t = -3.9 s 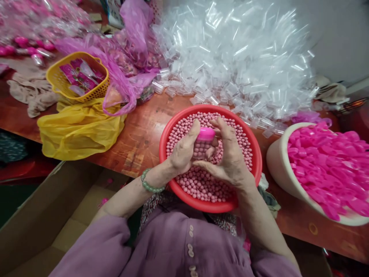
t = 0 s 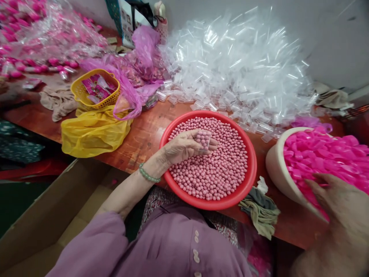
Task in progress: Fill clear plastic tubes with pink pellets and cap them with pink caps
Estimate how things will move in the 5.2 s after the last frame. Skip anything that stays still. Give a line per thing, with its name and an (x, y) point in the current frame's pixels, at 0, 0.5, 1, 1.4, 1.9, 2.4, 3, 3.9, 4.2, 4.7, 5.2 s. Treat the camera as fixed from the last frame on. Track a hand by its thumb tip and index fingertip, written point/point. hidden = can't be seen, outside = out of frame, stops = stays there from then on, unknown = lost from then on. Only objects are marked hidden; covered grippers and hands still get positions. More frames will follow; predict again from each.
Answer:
clear plastic tube: (203, 142) (200, 141) (200, 139) (194, 135) (198, 138) (201, 146) (202, 149) (202, 145) (200, 140) (208, 142) (205, 139)
pink plastic cap: hidden hidden hidden (212, 144) (209, 149) (216, 139) (211, 144) (214, 143) (225, 133) (226, 131) (210, 132)
left hand: (204, 147)/(211, 136) (201, 136)/(209, 134) (210, 145)/(209, 138) (208, 138)/(200, 134) (211, 146)/(203, 138) (211, 152)/(206, 150) (211, 156)/(206, 154) (209, 155)/(208, 150) (205, 131)/(210, 137) (212, 141)/(213, 136) (214, 148)/(214, 144)

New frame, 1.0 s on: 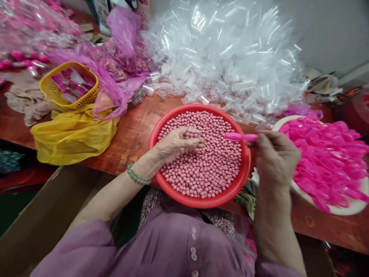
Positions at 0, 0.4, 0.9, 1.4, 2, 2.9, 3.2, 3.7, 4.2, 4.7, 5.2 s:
clear plastic tube: (192, 136) (186, 132) (190, 136) (194, 144) (195, 147) (195, 143) (192, 137) (200, 140) (197, 136) (195, 137) (193, 139)
pink plastic cap: hidden (205, 141) (202, 146) (209, 135) (204, 141) (207, 140) (218, 128) (219, 127) (202, 129) (198, 130) (196, 130)
left hand: (203, 142)/(202, 134) (200, 135)/(192, 130) (204, 144)/(196, 135) (205, 150)/(199, 148) (205, 154)/(199, 152) (202, 153)/(201, 147) (196, 128)/(203, 134) (204, 138)/(206, 133) (206, 145)/(207, 141) (204, 144)/(206, 140) (203, 139)/(202, 139)

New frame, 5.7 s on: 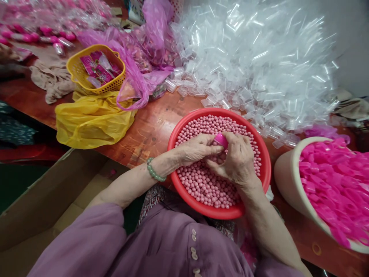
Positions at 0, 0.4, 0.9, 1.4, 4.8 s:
clear plastic tube: (217, 149) (216, 151) (224, 144) (220, 153) hidden
pink plastic cap: (220, 139) (221, 142) (229, 135) (225, 142) hidden
left hand: (233, 150)/(226, 153) (219, 123)/(226, 147) (211, 118)/(222, 138) (225, 128)/(228, 142) (194, 104)/(191, 102)
right hand: (208, 154)/(217, 133) (204, 155)/(217, 135) (210, 149)/(227, 127) (209, 156)/(220, 134) (264, 114)/(263, 108)

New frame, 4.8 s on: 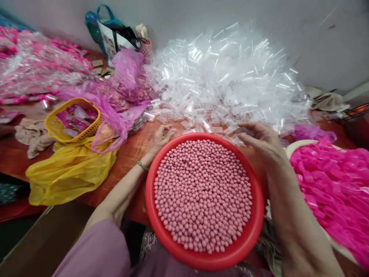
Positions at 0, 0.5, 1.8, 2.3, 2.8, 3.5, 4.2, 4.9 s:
clear plastic tube: hidden (160, 138) (190, 174) (197, 182) (199, 189) (197, 185) (195, 181) (193, 174)
left hand: (174, 132)/(171, 129) (166, 139)/(162, 129) (177, 183)/(182, 183) (196, 196)/(199, 183) (202, 204)/(199, 193) (196, 190)/(208, 187) (195, 187)/(200, 188) (196, 187)/(200, 176)
right hand: (237, 134)/(236, 127) (216, 175)/(210, 170) (210, 190)/(205, 182) (207, 192)/(203, 178) (206, 191)/(205, 183) (199, 190)/(200, 181) (195, 188)/(198, 177) (209, 227)/(201, 204)

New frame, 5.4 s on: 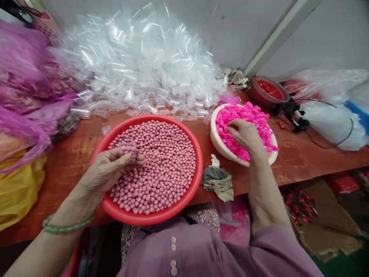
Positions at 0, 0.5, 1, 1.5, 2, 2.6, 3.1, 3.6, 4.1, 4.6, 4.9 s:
clear plastic tube: (128, 152) (129, 154) (142, 144) (147, 149) (135, 144) (140, 145) (137, 143) (145, 147) (148, 146) (146, 145) (144, 147)
pink plastic cap: hidden (237, 126) (166, 146) (163, 150) (155, 151) (158, 151) (156, 149) (147, 135) (149, 138) (145, 138) (143, 139)
left hand: (136, 156)/(136, 152) (147, 156)/(145, 153) (157, 143)/(159, 140) (164, 153)/(165, 141) (151, 142)/(157, 137) (158, 141)/(153, 148) (150, 137)/(152, 147) (165, 152)/(153, 155) (164, 154)/(156, 153) (159, 154)/(156, 150) (157, 155)/(150, 156)
right hand: (227, 128)/(225, 128) (233, 125)/(234, 124) (172, 153)/(175, 152) (164, 161)/(154, 145) (157, 161)/(152, 154) (158, 158)/(153, 138) (158, 154)/(157, 143) (145, 138)/(145, 130) (148, 142)/(148, 135) (140, 161)/(140, 135) (145, 158)/(137, 134)

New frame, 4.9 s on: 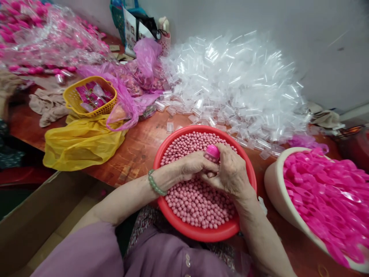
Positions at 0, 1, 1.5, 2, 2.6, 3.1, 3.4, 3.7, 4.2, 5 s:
clear plastic tube: hidden hidden (213, 172) (211, 171) (201, 169) (199, 168) (192, 160) (197, 161) (198, 161) (200, 167)
left hand: (223, 174)/(213, 169) (203, 144)/(206, 154) unknown
right hand: (203, 167)/(210, 144) (200, 164)/(203, 144) (220, 169)/(221, 157) (210, 176)/(207, 163) (206, 175)/(204, 165) (201, 173)/(201, 162) (210, 171)/(210, 166) (215, 179)/(214, 176) (213, 175)/(210, 177) (210, 176)/(206, 171)

